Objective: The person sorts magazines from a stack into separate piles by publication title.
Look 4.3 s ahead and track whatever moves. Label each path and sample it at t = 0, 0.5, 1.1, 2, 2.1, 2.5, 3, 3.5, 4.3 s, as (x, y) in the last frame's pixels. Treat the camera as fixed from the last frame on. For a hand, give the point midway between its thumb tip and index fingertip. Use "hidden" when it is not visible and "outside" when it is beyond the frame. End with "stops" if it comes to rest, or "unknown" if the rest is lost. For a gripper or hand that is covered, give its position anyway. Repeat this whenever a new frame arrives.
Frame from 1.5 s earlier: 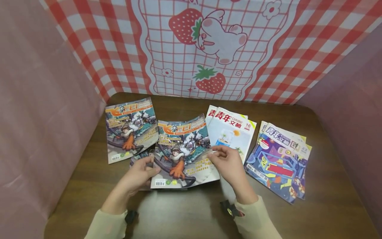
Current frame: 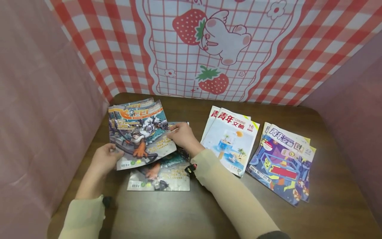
FEI magazine with orange title and illustrated cover: (160, 168) (160, 168) (160, 168) (160, 168) (160, 168) (160, 168) (164, 160) (169, 158) (172, 158)
left hand: (126, 150) (124, 148) (123, 150) (137, 164) (138, 168) (138, 175) (142, 176) (147, 170) (151, 178)
right hand: (172, 133) (168, 131) (172, 135) (186, 143) (189, 147) (195, 158) (195, 159) (199, 159) (197, 154)

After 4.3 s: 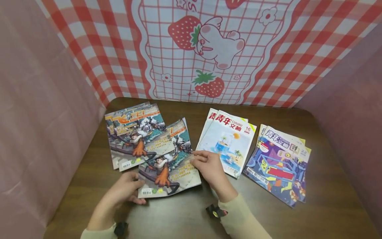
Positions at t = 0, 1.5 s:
FEI magazine with orange title and illustrated cover: (169, 161) (157, 139)
left hand: (149, 182) (140, 158)
right hand: (195, 157) (184, 134)

